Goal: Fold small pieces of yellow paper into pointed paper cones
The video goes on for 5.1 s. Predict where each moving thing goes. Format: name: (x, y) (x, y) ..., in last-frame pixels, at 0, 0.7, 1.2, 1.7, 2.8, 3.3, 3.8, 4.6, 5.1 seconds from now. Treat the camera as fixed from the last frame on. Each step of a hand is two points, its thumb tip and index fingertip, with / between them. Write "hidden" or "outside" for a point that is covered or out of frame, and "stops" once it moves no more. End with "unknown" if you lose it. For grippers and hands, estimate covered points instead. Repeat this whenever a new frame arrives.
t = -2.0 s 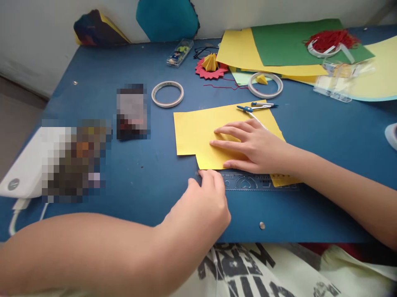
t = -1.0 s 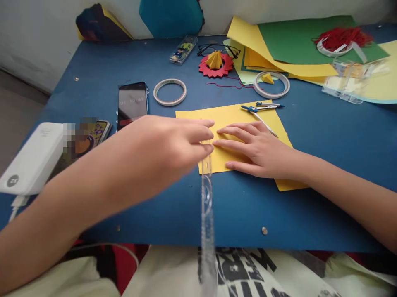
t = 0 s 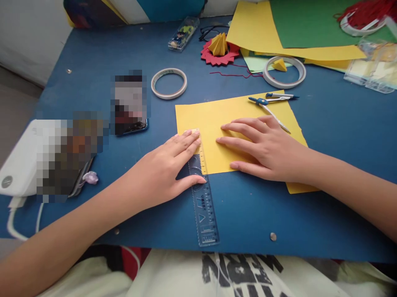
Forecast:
right hand: (232, 164)/(218, 141) (233, 163)/(217, 142) (233, 164)/(217, 142) (233, 163)/(217, 142) (233, 162)/(218, 141) (233, 162)/(218, 141) (233, 162)/(218, 142) (245, 175)/(234, 166) unknown

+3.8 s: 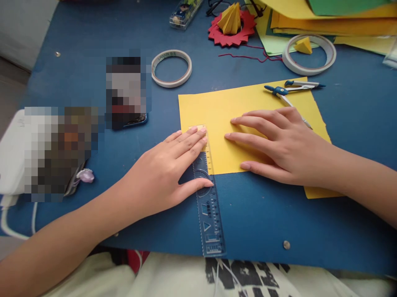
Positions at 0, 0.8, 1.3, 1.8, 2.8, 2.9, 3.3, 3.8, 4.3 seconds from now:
notched yellow paper sheet: (247, 130) (248, 130) (248, 130) (249, 130) (247, 119) stops
right hand: (244, 161)/(226, 138) (259, 177)/(245, 166) unknown

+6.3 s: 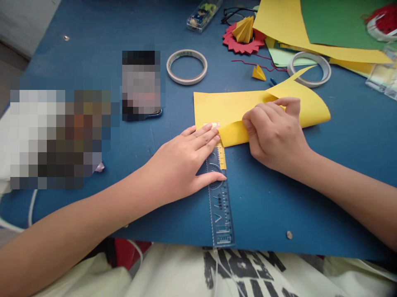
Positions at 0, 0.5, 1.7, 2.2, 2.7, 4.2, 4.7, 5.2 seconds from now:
clear plastic ruler: (219, 186) (219, 186) (204, 182) (225, 169) (255, 150) (240, 147) stops
notched yellow paper sheet: (256, 112) (255, 112) (263, 130) stops
right hand: (250, 121)/(248, 129) (250, 121)/(248, 127) (279, 165)/(271, 159) (280, 166)/(269, 161) (278, 166)/(270, 158) (279, 174)/(268, 160) (278, 174)/(268, 161) (275, 169)/(267, 162)

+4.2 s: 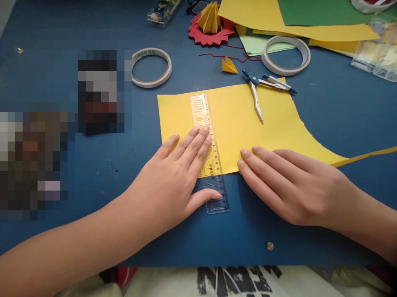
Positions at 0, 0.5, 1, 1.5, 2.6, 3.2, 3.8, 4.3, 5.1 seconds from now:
notched yellow paper sheet: (234, 132) (234, 132) (235, 132) (236, 132) (236, 127) (235, 122) (231, 116) stops
right hand: (254, 180)/(241, 166) (253, 180)/(241, 167) (250, 175)/(241, 168) (250, 175)/(241, 169) (245, 164)/(242, 164) (235, 159)/(233, 163) (229, 148)/(228, 154) (225, 133)/(229, 140) (231, 122)/(228, 128)

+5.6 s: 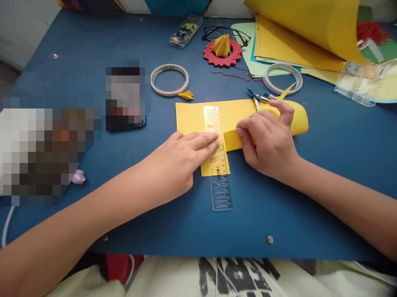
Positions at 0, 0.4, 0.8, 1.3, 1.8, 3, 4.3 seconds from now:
clear plastic ruler: (217, 158) (207, 178) (204, 180) (201, 189) (171, 185) (220, 143) (220, 145)
notched yellow paper sheet: (238, 120) (237, 135) stops
small folded yellow paper cone: (185, 95) (185, 95) (185, 95) (185, 95) (185, 95) (187, 89) (168, 83)
left hand: (187, 159)/(219, 146) (190, 161)/(202, 153) (188, 179)/(186, 166) (192, 190)/(194, 184) (183, 203)/(185, 215) (192, 76)/(181, 77) (204, 141)/(215, 139)
right hand: (242, 130)/(240, 135) (228, 221)/(241, 180) (224, 202)/(213, 185) (216, 212)/(212, 192) (227, 227)/(218, 208) (229, 146)/(222, 135) (231, 147)/(226, 143)

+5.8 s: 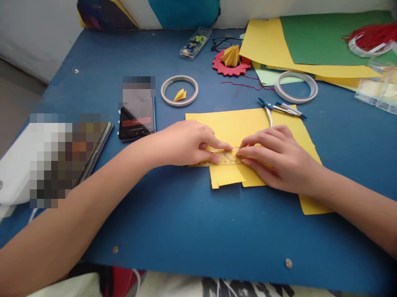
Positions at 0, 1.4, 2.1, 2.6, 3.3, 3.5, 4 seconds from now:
small yellow paper piece: hidden (230, 175) (226, 163) (228, 162) (234, 162) (240, 160) (252, 144)
left hand: (217, 158)/(230, 151) (217, 158)/(228, 151) (216, 158)/(221, 157) (215, 157)/(225, 154) (218, 160)/(225, 154) (219, 160)/(221, 156) (218, 158)/(226, 153)
right hand: (246, 158)/(239, 155) (233, 195)/(235, 178) (234, 166)/(240, 174) (236, 164)/(244, 173) (242, 161)/(257, 176) (247, 158)/(261, 172) (259, 149)/(264, 156)

